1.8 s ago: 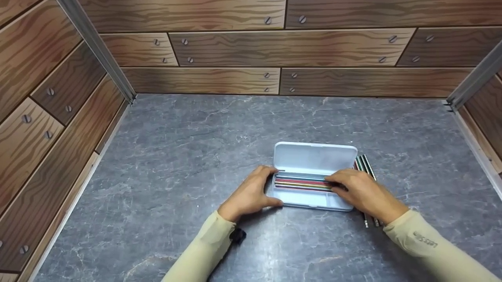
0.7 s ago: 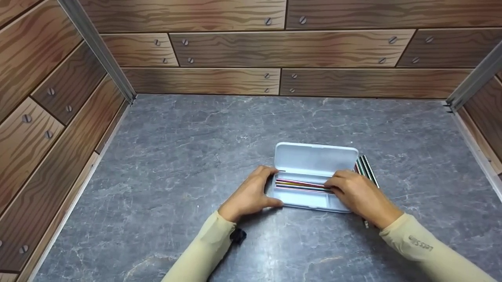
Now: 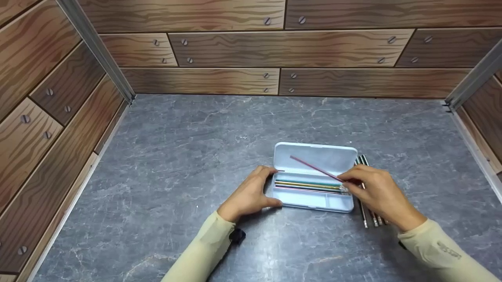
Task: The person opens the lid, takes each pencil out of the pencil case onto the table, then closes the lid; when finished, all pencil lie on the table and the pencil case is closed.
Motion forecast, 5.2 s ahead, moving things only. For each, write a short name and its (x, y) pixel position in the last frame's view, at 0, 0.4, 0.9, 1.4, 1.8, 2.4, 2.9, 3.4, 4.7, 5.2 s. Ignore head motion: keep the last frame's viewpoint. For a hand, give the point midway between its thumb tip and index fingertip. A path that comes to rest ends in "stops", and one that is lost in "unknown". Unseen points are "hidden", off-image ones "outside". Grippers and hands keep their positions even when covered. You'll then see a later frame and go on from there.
red pencil: (321, 171) (350, 165) (376, 168) (384, 183) (383, 186) stops
right hand: (345, 184) (364, 180) (387, 186) (394, 198) (391, 199) (391, 198) (364, 177) (331, 186) stops

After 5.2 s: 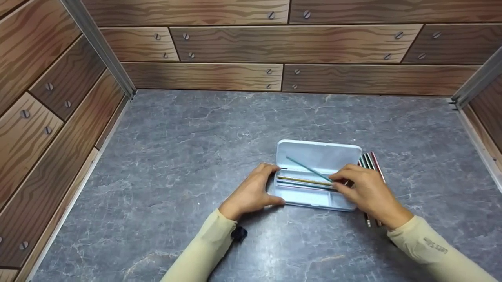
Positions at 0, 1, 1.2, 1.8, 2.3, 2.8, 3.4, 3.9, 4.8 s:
teal green pencil: (317, 173) (387, 161) (390, 176) (392, 185) stops
yellow pencil: (312, 182) (312, 182) (312, 182) (312, 182) (312, 182) (312, 182) (312, 182) (313, 181) (318, 170)
right hand: (335, 185) (394, 179) (396, 188) (399, 195) (399, 196) (394, 189) (340, 180) (331, 186) (335, 180)

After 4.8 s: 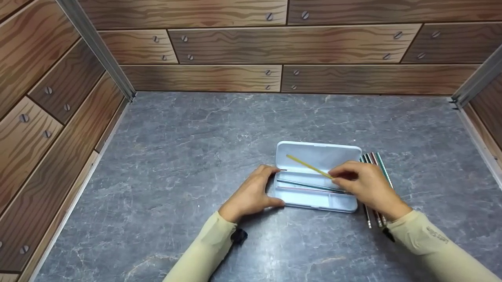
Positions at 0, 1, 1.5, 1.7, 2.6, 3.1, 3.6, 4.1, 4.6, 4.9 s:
yellow pencil: (318, 171) (388, 159) (397, 178) (398, 183) stops
right hand: (335, 181) (396, 176) (404, 189) (405, 192) (402, 191) (356, 181) (331, 188) (331, 189) (332, 189) (335, 188)

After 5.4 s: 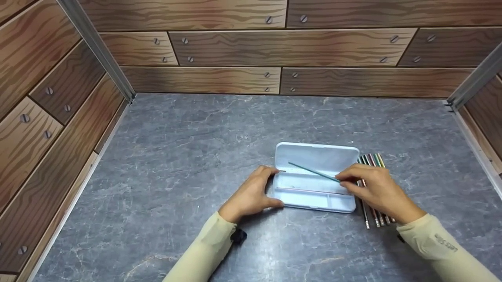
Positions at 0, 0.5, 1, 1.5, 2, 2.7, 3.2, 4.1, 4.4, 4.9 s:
teal blue pencil: (320, 174) (351, 164) (388, 161) (398, 179) (397, 184) stops
right hand: (343, 184) (365, 175) (397, 175) (405, 191) (406, 195) (392, 183) (337, 190) (329, 194) stops

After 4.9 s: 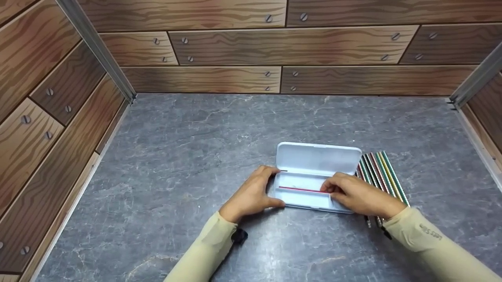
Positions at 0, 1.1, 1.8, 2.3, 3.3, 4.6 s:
light blue pencil case: (317, 178) (317, 178) (317, 178) (317, 178) (317, 178) (317, 190)
red pencil: (312, 190) (326, 174) (408, 174) (407, 184) stops
right hand: (330, 196) (347, 187) (416, 185) (415, 190) (381, 156) (364, 184)

